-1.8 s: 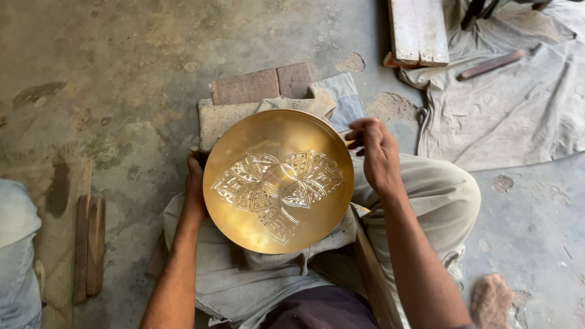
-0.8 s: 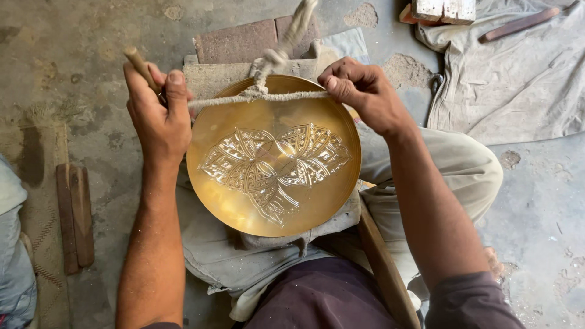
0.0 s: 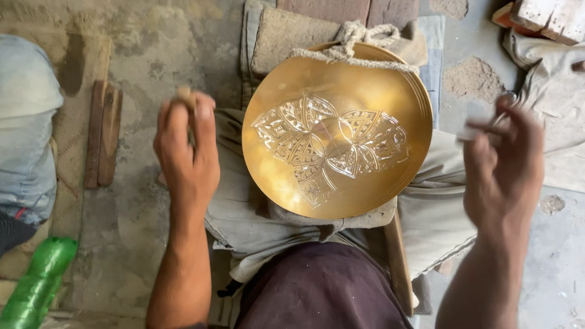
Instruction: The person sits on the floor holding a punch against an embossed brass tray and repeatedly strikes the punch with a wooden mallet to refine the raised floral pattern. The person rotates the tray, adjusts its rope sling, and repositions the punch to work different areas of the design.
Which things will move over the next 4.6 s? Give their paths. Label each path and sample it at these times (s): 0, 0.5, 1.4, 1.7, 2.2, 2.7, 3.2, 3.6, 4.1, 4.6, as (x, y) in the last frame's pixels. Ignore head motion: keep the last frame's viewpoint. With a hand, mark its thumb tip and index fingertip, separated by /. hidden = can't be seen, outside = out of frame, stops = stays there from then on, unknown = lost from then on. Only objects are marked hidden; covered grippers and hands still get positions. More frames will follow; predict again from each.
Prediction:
metal punch: (188, 108) (291, 161) (312, 151) (312, 153) (313, 153) (316, 156) (321, 156) (327, 158) (331, 163) (334, 167)
wooden mallet stick: (398, 260) (409, 240) (401, 125) (332, 129) (361, 119) (360, 127) (361, 134) (378, 121) (391, 129) (395, 138)
left hand: (203, 102)/(209, 106) (312, 170)/(301, 165) (330, 156)/(321, 153) (330, 158)/(318, 159) (331, 162)/(318, 161) (334, 166)/(322, 163) (337, 166)/(326, 156) (338, 168)/(330, 159) (339, 175)/(331, 163) (339, 181)/(332, 165)
right hand: (476, 136)/(497, 108) (398, 249)/(418, 225) (398, 158)/(444, 108) (391, 132)/(382, 96) (412, 129)/(405, 97) (433, 136)/(419, 102) (434, 140)/(418, 103) (431, 138)/(415, 100) (431, 150)/(416, 117) (428, 166)/(428, 148)

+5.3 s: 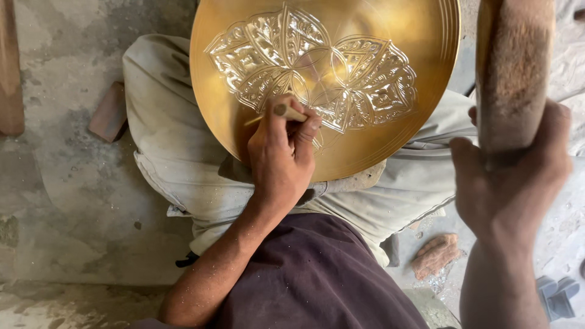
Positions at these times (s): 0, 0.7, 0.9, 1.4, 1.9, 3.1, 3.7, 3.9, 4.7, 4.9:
metal punch: (291, 113) (298, 120) hidden hidden hidden (384, 142) (380, 154) (375, 155) (300, 83) (304, 86)
wooden mallet stick: (512, 91) (360, 79) (336, 78) (328, 102) (390, 144) (411, 187) (444, 215) (432, 211) (462, 161) (452, 131)
left hand: (318, 114)/(302, 108) (325, 124)/(310, 120) (325, 129)/(313, 133) (320, 142)/(310, 137) (310, 132)/(295, 116) (364, 136)/(396, 138) (364, 141)/(387, 152) (359, 136)/(380, 150) (316, 100)/(306, 66) (317, 102)/(309, 69)
right hand: (471, 139)/(509, 107) (464, 80)/(437, 54) (446, 78)/(429, 54) (445, 107)/(432, 80) (474, 159)/(460, 121) (398, 219)/(423, 206) (385, 216)/(412, 209) (373, 215)/(397, 210) (409, 190)/(442, 173) (430, 167)/(467, 145)

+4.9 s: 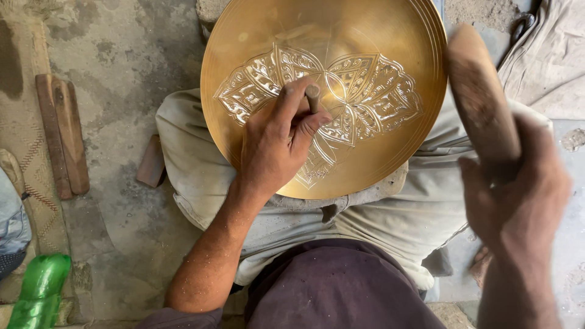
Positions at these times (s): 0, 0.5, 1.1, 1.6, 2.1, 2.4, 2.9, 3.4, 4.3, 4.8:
metal punch: (313, 101) (315, 104) (324, 103) (302, 112) (303, 105) (311, 105) (361, 121) (305, 94) (329, 112) (370, 138)
wooden mallet stick: (487, 114) (485, 68) (491, 64) (433, 58) (481, 45) (516, 53) (501, 126) (504, 124) (524, 91) (471, 173)
left hand: (329, 114)/(314, 84) (332, 122)/(319, 84) (329, 113)/(329, 94) (317, 125)/(307, 111) (318, 114)/(305, 97) (324, 117)/(312, 96) (344, 122)/(365, 110) (326, 110)/(311, 90) (335, 125)/(331, 105) (351, 133)/(374, 129)
right hand: (470, 159)/(509, 126) (491, 99)/(485, 57) (477, 107)/(481, 72) (479, 89)/(439, 50) (498, 103)/(485, 69) (479, 98)/(481, 73) (479, 156)/(492, 135) (473, 171)/(495, 144) (498, 116)/(502, 95) (445, 194)/(463, 180)

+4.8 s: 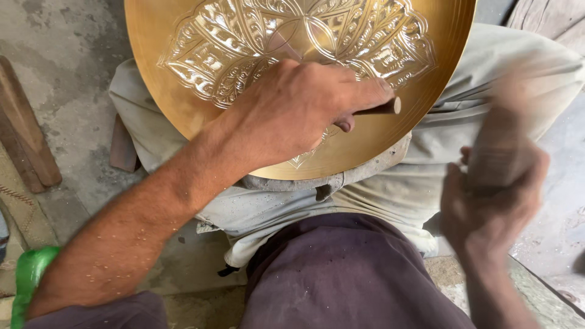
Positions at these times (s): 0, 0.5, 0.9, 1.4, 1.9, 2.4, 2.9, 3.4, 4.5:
metal punch: (377, 108) (382, 84) (382, 110) (332, 76) (281, 74) (295, 63) (296, 47) (314, 53) (372, 98)
wooden mallet stick: (501, 142) (490, 169) (514, 178) (467, 54) (466, 4) outside (584, 3) outside (483, 89)
left hand: (351, 102)/(382, 96) (355, 100)/(381, 71) (356, 91)/(372, 95) (329, 82)/(330, 62) (303, 85)/(282, 61) (312, 81)/(295, 56) (322, 75)/(300, 51) (341, 93)/(316, 58) (348, 94)/(378, 81)
right hand: (464, 167)/(490, 151) (442, 196)/(478, 182) (462, 173)/(522, 155) (520, 116)/(519, 93) (536, 80)/(532, 63) (548, 66)/(541, 62) outside/(575, 122) (584, 111)/(574, 132) (505, 110)/(525, 91)

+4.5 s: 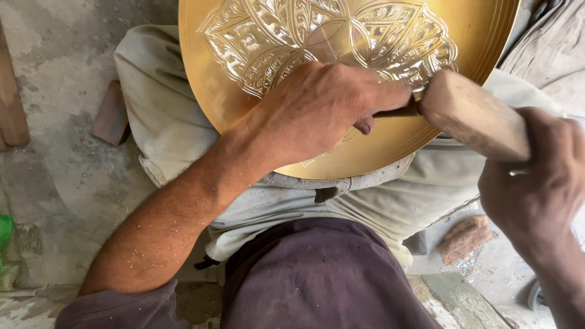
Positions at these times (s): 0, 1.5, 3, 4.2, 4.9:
metal punch: (395, 111) (336, 91) (335, 104) (397, 125) (367, 115)
wooden mallet stick: (484, 122) (504, 37) (532, 144) (500, 188) (452, 118)
left hand: (373, 105)/(404, 97) (351, 104)/(337, 83) (354, 120)/(337, 99) (381, 131)/(407, 113) (367, 117)/(375, 100)
right hand: (499, 143)/(520, 129) (534, 83)/(537, 58) (506, 121)/(519, 102) (448, 208)/(482, 200) (489, 156)/(496, 150)

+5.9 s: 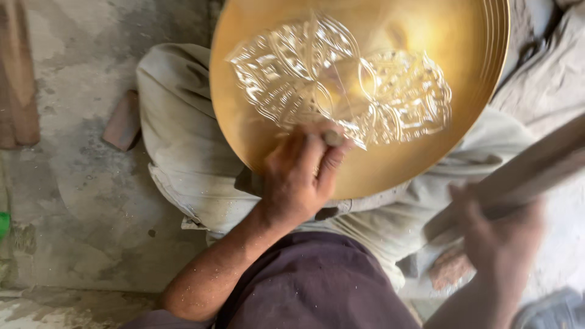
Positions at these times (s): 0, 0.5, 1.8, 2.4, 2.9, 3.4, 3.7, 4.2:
metal punch: (331, 141) (368, 174) (281, 159) (360, 136) (349, 145) (378, 158) (392, 188) (397, 176)
wooden mallet stick: (516, 181) (407, 266) (407, 266) (484, 223) outside (539, 243) (495, 267) (480, 260)
left hand: (349, 145)/(339, 137) (379, 182)/(371, 166) (307, 169)/(289, 162) (374, 154)/(363, 138) (370, 163)/(352, 150) (373, 172)/(384, 157) (372, 175)/(394, 182) (379, 175)/(407, 171)
right hand: (459, 190)/(485, 184) (465, 216)/(499, 204) (508, 234)/(562, 228) (429, 246)/(454, 226) (525, 178)/(557, 142) (486, 229)/(509, 206) (416, 251)/(441, 246) (415, 258)/(445, 251)

